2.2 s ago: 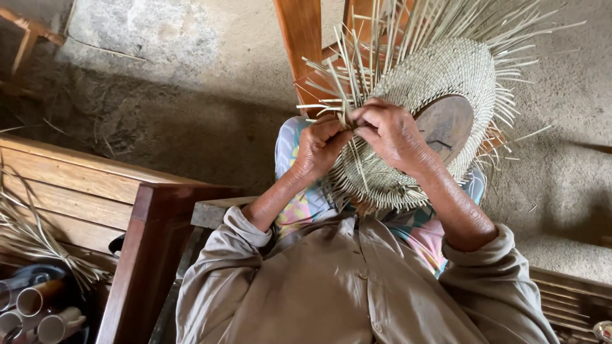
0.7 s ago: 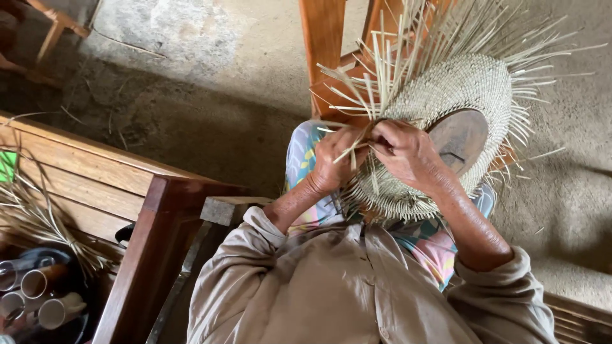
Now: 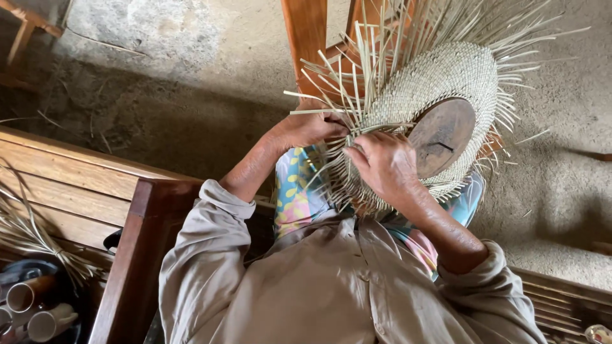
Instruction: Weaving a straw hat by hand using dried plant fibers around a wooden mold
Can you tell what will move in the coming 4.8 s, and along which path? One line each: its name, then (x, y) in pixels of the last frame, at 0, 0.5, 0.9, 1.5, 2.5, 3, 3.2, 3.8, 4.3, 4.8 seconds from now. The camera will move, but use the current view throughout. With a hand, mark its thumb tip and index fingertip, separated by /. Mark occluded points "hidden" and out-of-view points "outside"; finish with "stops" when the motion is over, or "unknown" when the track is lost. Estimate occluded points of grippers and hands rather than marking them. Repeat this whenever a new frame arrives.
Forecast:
partly woven straw hat on wooden mold: (425, 122) (425, 122) (427, 123) (425, 124) (428, 124) (437, 136) (439, 141) (414, 134) (397, 120) (406, 127)
left hand: (347, 133)/(348, 131) (355, 135)/(354, 136) (354, 132)/(345, 135) (353, 132)/(354, 131) (354, 122)/(341, 134) (361, 132)/(342, 146) (371, 137)/(351, 147) (348, 169)/(337, 182) (336, 163)/(327, 177) (350, 166)/(333, 167)
right hand: (351, 152)/(357, 146) (368, 124)/(367, 130) (354, 131)/(353, 121) (355, 124)/(355, 114) (372, 180)/(374, 178) (445, 147)/(444, 170) (460, 142)/(450, 163) (436, 134)/(428, 149) (424, 121)/(420, 141) (397, 179)/(392, 173)

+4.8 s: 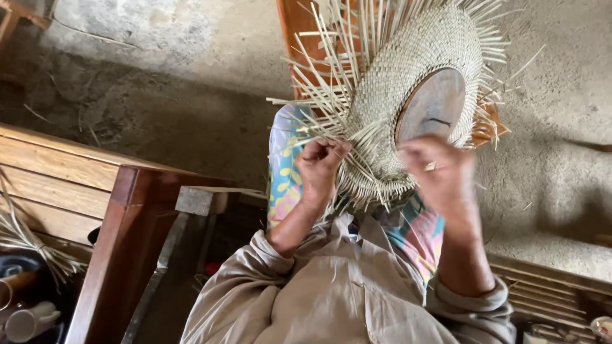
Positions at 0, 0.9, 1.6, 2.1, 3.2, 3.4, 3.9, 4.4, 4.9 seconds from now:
partly woven straw hat on wooden mold: (413, 100) (429, 99) (428, 96) (426, 95) (429, 99) stops
left hand: (352, 143)/(333, 143) (358, 151)/(357, 148) (344, 152)/(344, 149) (350, 145)/(349, 143) (353, 149)/(352, 145) (352, 145)/(353, 148) (353, 147)/(347, 154) (356, 139)/(346, 149) (357, 143)/(351, 144)
right hand: (403, 153)/(399, 146) (361, 147)/(362, 146) (354, 162)/(352, 152) (363, 147)/(365, 148) (353, 130)/(349, 132) (358, 142)/(354, 142) (357, 134)/(357, 131) (377, 156)/(372, 159) (362, 144)/(356, 137)

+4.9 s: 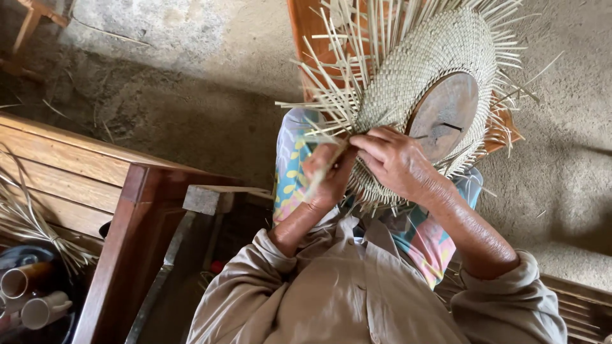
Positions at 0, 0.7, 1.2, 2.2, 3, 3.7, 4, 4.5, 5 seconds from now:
left hand: (354, 149)/(348, 150) (354, 141)/(339, 148) (344, 147)/(349, 142) (351, 151)/(352, 144) (346, 144)/(344, 147) (350, 140)/(341, 147) (355, 142)/(346, 152) (350, 138)/(321, 148) (349, 144)/(344, 146)
right hand: (358, 150)/(351, 143) (345, 166)/(334, 153) (350, 154)/(355, 159) (352, 153)/(349, 151) (359, 144)/(357, 147) (367, 155)/(358, 157) (358, 144)/(348, 134) (317, 176)/(319, 172) (342, 155)/(354, 155)

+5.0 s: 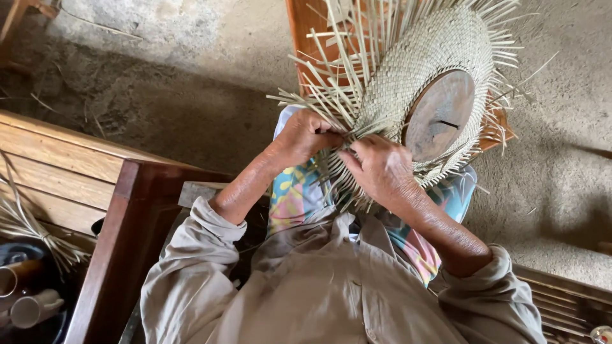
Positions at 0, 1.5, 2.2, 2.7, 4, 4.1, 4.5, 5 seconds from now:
left hand: (349, 141)/(344, 143) (346, 140)/(348, 136) (353, 135)/(354, 137) (356, 131)/(346, 136) (343, 140)/(340, 143) (345, 141)/(347, 140) (345, 141)/(331, 146) (345, 135)/(345, 134)
right hand: (342, 152)/(354, 153) (346, 130)/(352, 129) (356, 135)/(356, 129) (378, 156)/(367, 160) (330, 172)/(318, 153) (341, 151)/(347, 140) (358, 143)/(359, 140) (348, 133)/(342, 131)

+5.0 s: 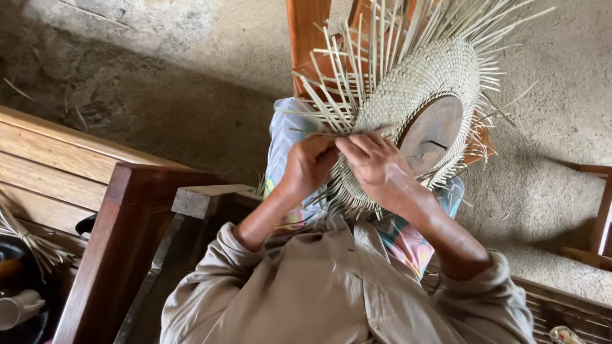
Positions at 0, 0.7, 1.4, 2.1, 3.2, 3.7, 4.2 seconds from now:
left hand: (341, 150)/(341, 149) (349, 147)/(350, 143) (349, 150)/(350, 148) (355, 139)/(345, 146) (349, 142)/(348, 143) (342, 148)/(340, 146) (343, 144)/(346, 142)
right hand: (345, 150)/(340, 148) (344, 142)/(340, 135) (354, 147)/(352, 141) (362, 150)/(347, 140) (336, 160)/(349, 159) (365, 128)/(369, 128) (351, 148)/(344, 149)

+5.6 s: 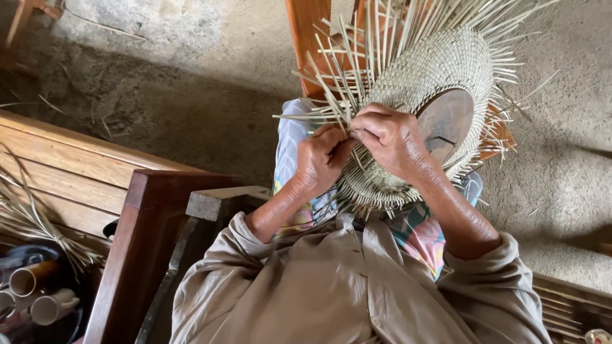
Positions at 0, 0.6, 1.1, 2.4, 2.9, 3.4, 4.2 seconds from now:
right hand: (352, 128)/(351, 130) (366, 144)/(354, 141) (348, 151)/(351, 150) (346, 123)/(345, 128) (345, 126)/(342, 128) (359, 135)/(354, 139) (367, 153)/(360, 154)

